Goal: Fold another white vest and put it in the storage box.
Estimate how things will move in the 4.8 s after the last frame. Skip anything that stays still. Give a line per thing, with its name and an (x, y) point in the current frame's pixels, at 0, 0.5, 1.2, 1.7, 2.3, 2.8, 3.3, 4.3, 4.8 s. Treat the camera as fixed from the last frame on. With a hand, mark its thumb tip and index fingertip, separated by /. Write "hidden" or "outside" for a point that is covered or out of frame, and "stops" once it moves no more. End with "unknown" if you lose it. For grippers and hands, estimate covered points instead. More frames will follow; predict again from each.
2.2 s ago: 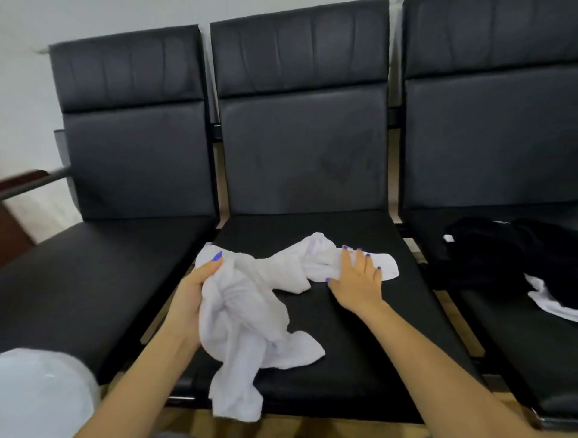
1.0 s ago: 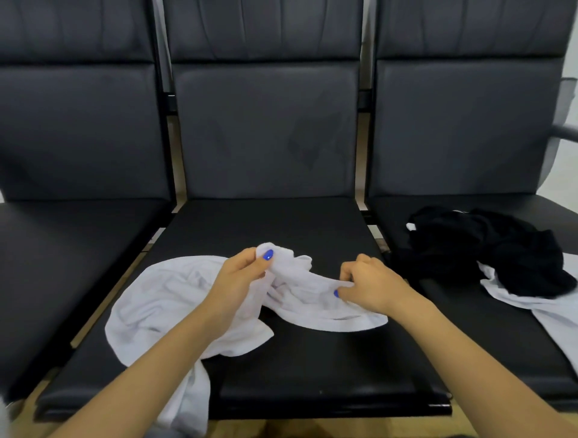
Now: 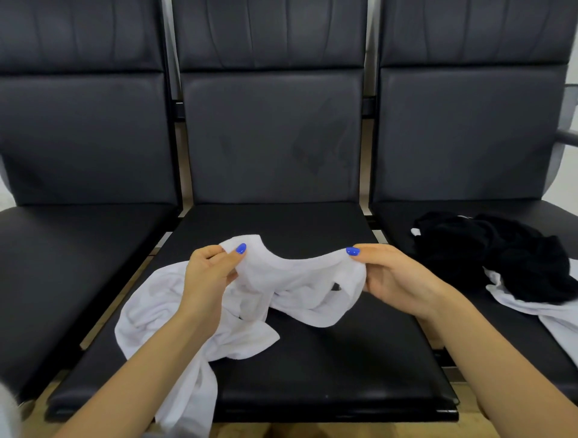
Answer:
white sleeveless vest: (246, 303) (192, 305) (189, 304) (241, 346) (238, 344) (243, 323) (243, 332) (240, 342) (239, 339)
left hand: (247, 244)/(238, 258) (280, 264)/(295, 259) (279, 260)/(280, 276) (275, 257)/(278, 278) (278, 262)/(275, 280) (268, 256)/(278, 263) (281, 270)/(289, 277) (283, 277)/(284, 286) (277, 272)/(281, 290)
right hand: (348, 257)/(333, 268) (320, 265)/(309, 273) (325, 250)/(313, 252) (272, 285)/(275, 266) (276, 297)/(288, 304) (299, 258)/(285, 254) (295, 275)/(282, 265) (292, 297)/(286, 278) (292, 282)/(284, 272)

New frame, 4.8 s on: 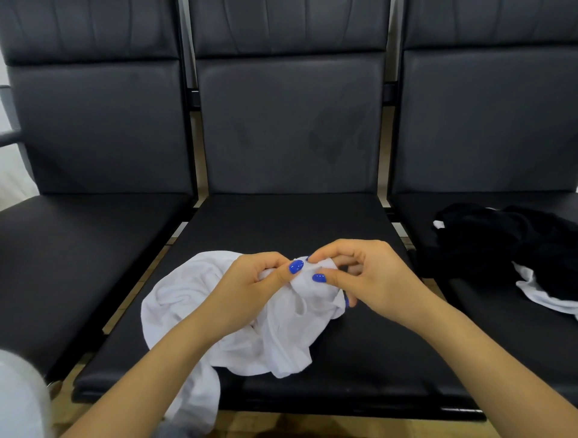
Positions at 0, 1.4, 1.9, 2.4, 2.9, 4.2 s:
white sleeveless vest: (262, 330) hidden hidden hidden (301, 319) (296, 305)

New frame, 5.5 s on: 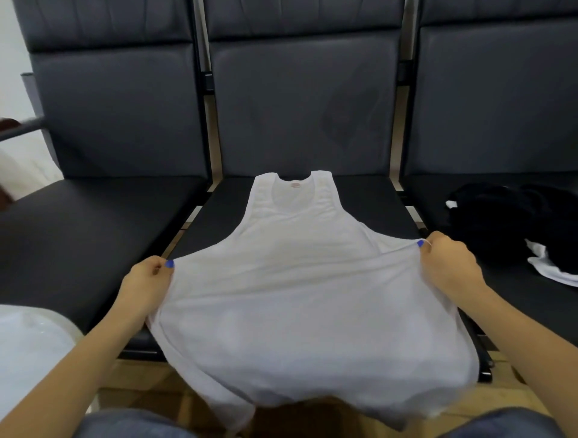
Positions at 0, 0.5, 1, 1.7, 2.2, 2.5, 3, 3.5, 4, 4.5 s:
left hand: (169, 265)/(176, 276) (206, 258)/(213, 233) (177, 264)/(176, 258) (180, 339)/(160, 361) (157, 333)/(173, 331) (147, 320)/(165, 320) (139, 314)/(130, 354) (145, 303)/(156, 323) (142, 310)/(152, 320) (176, 280)/(180, 266)
right hand: (427, 244)/(430, 253) (391, 244)/(388, 234) (414, 228)/(419, 241) (426, 274)/(438, 294) (433, 283)/(449, 304) (441, 286)/(447, 303) (441, 286)/(454, 303) (444, 295)/(441, 295) (411, 267)/(432, 287) (414, 265)/(421, 250)

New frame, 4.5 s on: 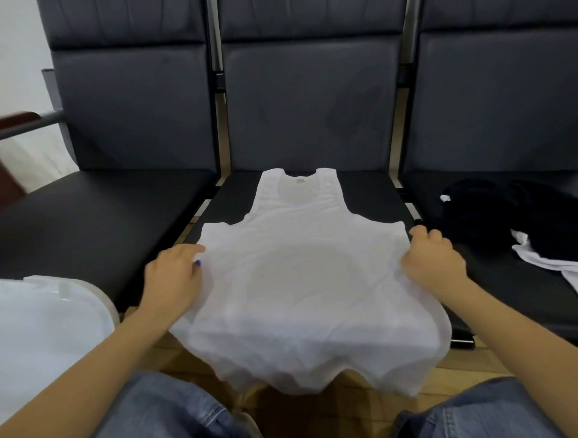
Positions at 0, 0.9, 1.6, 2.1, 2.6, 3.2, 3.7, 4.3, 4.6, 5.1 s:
white sleeveless vest: (305, 284) (306, 277) (300, 258) (301, 240) (298, 240) (299, 316) (303, 309) (305, 308) (304, 301) (304, 310)
left hand: (195, 258)/(198, 247) (238, 215)/(228, 201) (272, 168)/(265, 166) (271, 141)/(268, 138) (210, 93)/(211, 100) (219, 367)/(213, 356) (195, 235)/(191, 248) (195, 232)/(196, 235) (187, 238)/(187, 232) (185, 253)/(199, 238)
right hand: (409, 249)/(416, 236) (389, 217)/(393, 208) (327, 177)/(329, 170) (338, 152)/(341, 151) (397, 114)/(389, 114) (386, 372)/(381, 361) (389, 262)/(409, 257) (398, 254)/(399, 250) (412, 227)/(409, 216) (402, 250)/(396, 238)

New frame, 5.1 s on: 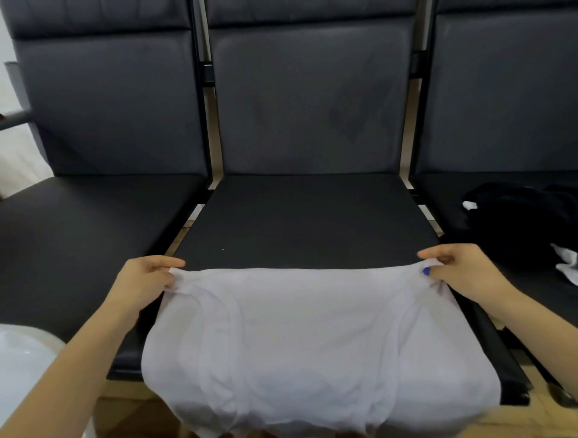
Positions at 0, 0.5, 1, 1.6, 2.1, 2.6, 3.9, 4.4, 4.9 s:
white sleeveless vest: (312, 343) (312, 358) outside (345, 305) (312, 222) (317, 222) (319, 268) (334, 268) (357, 282)
left hand: (168, 281)/(185, 262) (160, 261)/(163, 235) outside (109, 177)/(102, 146) (193, 172)/(187, 159) (189, 147)/(193, 140) (192, 283)/(196, 254) (320, 298)/(320, 261) (317, 241)/(324, 239)
right hand: (426, 272)/(417, 256) (447, 283)/(458, 282) outside outside (429, 145)/(429, 143) (444, 150)/(441, 146) (448, 269)/(466, 276) (452, 281)/(451, 283) (458, 205)/(475, 170)

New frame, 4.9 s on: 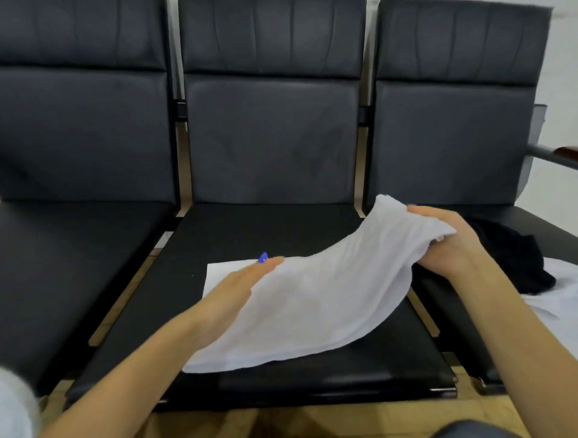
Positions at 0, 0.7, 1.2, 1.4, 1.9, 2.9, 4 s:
white sleeveless vest: (316, 298) (264, 300) (257, 305) (257, 303) (257, 303) (250, 333) hidden
left hand: (282, 263)/(289, 262) (212, 256)/(245, 267) (204, 267)/(223, 268) (185, 277)/(194, 265) (205, 261)/(222, 242) (199, 282)/(215, 284) unknown
right hand: (394, 232)/(402, 206) (212, 292)/(204, 299) (224, 288)/(208, 281) (210, 334)/(198, 309) (219, 302)/(198, 306) (279, 299)/(271, 296) outside

